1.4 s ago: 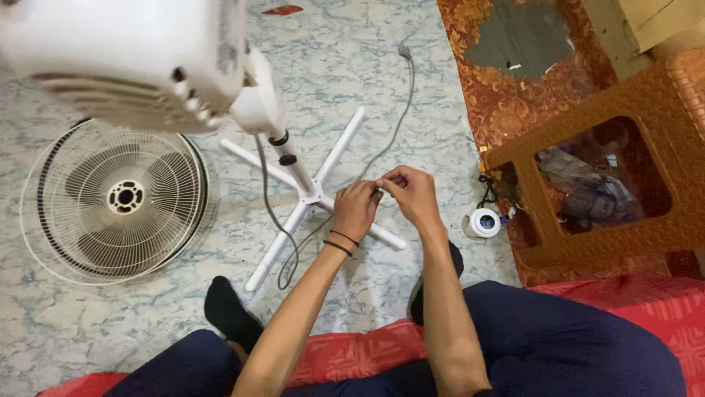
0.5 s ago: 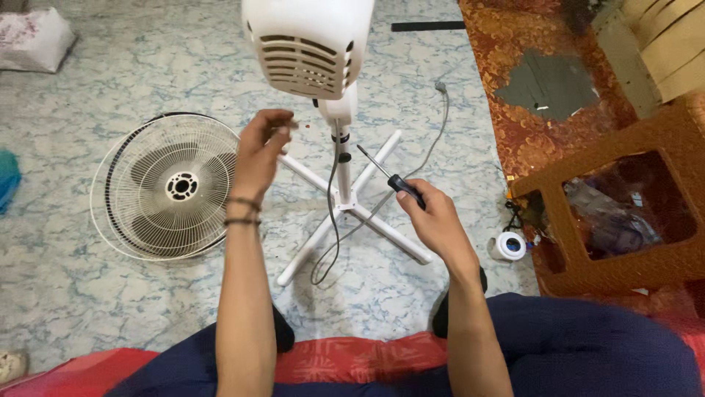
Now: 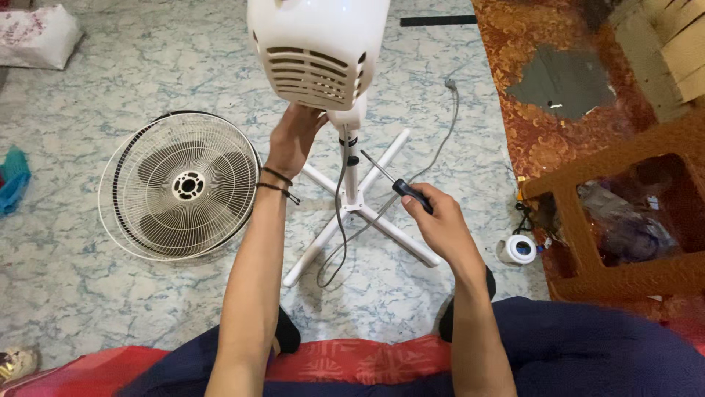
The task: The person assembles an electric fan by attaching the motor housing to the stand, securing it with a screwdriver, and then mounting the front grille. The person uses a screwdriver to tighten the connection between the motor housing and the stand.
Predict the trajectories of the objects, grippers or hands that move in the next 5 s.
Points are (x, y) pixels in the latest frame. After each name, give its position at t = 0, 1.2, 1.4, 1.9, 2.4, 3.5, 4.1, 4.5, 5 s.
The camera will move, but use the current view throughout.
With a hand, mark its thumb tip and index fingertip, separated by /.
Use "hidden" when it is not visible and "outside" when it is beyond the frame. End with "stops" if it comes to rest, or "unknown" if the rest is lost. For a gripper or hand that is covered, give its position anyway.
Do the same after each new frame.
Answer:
black-handled screwdriver: (399, 185) (394, 179) (396, 177) (396, 173) (394, 171) (390, 171) (389, 169) (388, 168) (378, 173)
white fan motor housing on stand: (317, 55) (333, 57) (338, 57) (343, 56) (353, 57) (357, 56) (359, 56) (355, 55) (351, 51)
left hand: (297, 109)/(323, 85) (330, 116)/(336, 97) (332, 117)/(337, 94) (335, 119)/(337, 88) (339, 114)/(337, 81) (342, 116)/(333, 75) (341, 115)/(334, 76) (339, 115)/(332, 73) (320, 109)/(330, 76)
right hand: (404, 199)/(405, 196) (397, 192)/(402, 186) (400, 191)/(405, 182) (400, 186)/(403, 176) (397, 184)/(402, 173) (393, 185)/(399, 171) (393, 185)/(399, 166) (390, 180)/(398, 172) (380, 182)/(382, 182)

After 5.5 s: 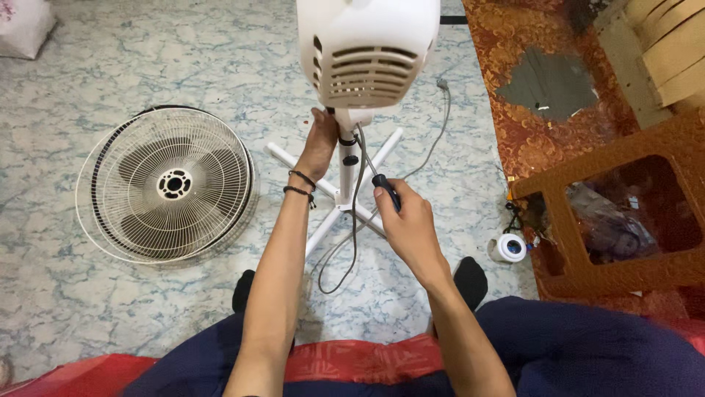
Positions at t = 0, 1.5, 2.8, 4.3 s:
white fan motor housing on stand: (366, 55) (339, 50) (340, 52) (346, 53)
left hand: (317, 110)/(346, 100) (344, 154)/(350, 133) (343, 158)/(363, 160) (326, 126)/(341, 111)
right hand: (379, 189)/(380, 188) (363, 204)/(376, 188) stops

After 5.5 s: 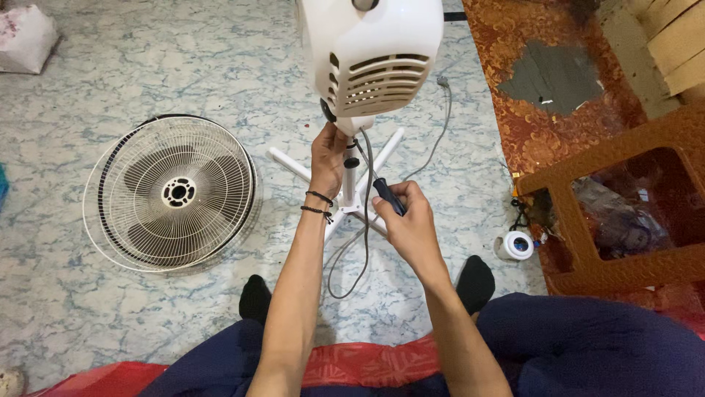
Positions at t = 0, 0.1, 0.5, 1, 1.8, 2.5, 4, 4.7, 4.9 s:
right hand: (376, 195)/(384, 192) (381, 198)/(391, 195) (379, 188)/(386, 190) (380, 183)/(371, 200) (391, 181)/(375, 197) (373, 198)/(380, 191) (383, 189)/(385, 192) (386, 187)/(382, 199) (376, 191)/(387, 186)

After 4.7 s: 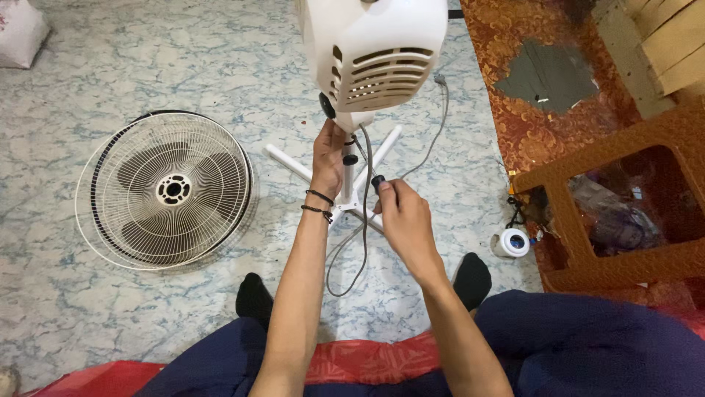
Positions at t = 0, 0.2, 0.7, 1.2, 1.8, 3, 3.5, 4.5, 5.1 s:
left hand: (339, 125)/(350, 120) (339, 125)/(350, 117) (340, 126)/(349, 119) (339, 124)/(350, 117) (337, 125)/(349, 117) (350, 143)/(350, 110) (344, 137)/(350, 109) (333, 140)/(360, 122) (336, 135)/(317, 91)
right hand: (385, 186)/(381, 198) (375, 190)/(386, 185) (386, 176)/(376, 192) (385, 186)/(382, 195) (381, 186)/(391, 182) (373, 194)/(387, 183) (375, 195)/(387, 184) (373, 192)/(390, 180) (378, 197)/(392, 181)

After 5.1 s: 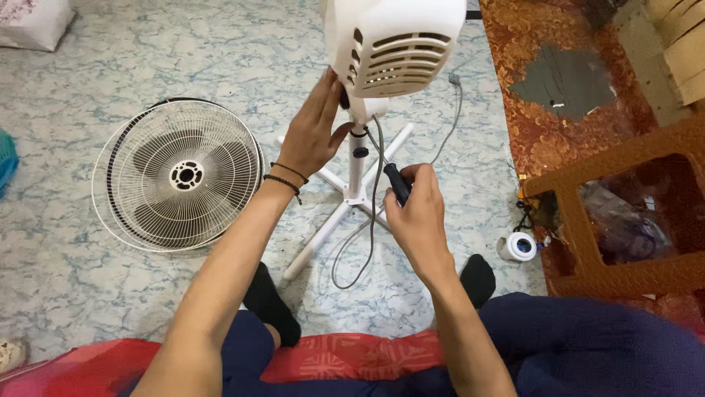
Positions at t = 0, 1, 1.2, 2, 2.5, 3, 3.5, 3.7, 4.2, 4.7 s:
black-handled screwdriver: (390, 169) (391, 166) (390, 165) (391, 131) (401, 105) (399, 107) stops
white fan motor housing on stand: (393, 50) (394, 46) (394, 42) (377, 3) outside outside outside outside outside outside
left hand: (352, 125)/(338, 79) (351, 144)/(343, 118) (348, 145)/(348, 129) (347, 115)/(352, 98) (351, 99)/(355, 81) (351, 98)/(354, 86) stops
right hand: (392, 187)/(407, 172) (396, 174)/(404, 177) (394, 174)/(403, 176) (394, 136)/(402, 143) (405, 115)/(420, 107) (401, 109)/(414, 121) (404, 116)/(418, 113) (405, 103)/(416, 112) (406, 118)/(421, 118) (403, 126)/(421, 117)

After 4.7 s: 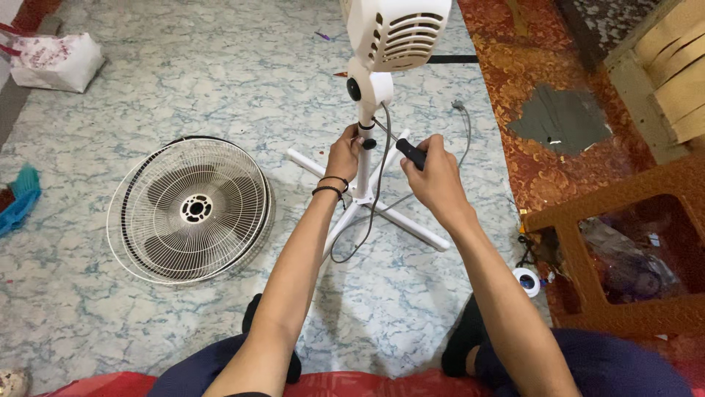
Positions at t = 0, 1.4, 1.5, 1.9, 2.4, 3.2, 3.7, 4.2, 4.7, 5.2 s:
left hand: (359, 136)/(360, 125) (360, 136)/(361, 126) (360, 137)/(361, 127) (359, 136)/(360, 126) (360, 137)/(360, 127) (362, 121)/(351, 81) (356, 102)/(369, 75) stops
right hand: (404, 158)/(421, 150) (404, 153)/(417, 160) (408, 149)/(414, 163) (403, 161)/(421, 153) (396, 165)/(416, 154) (403, 163)/(417, 149) (397, 157)/(415, 153) (403, 149)/(414, 164) (405, 152)/(423, 155) (403, 155)/(421, 151)

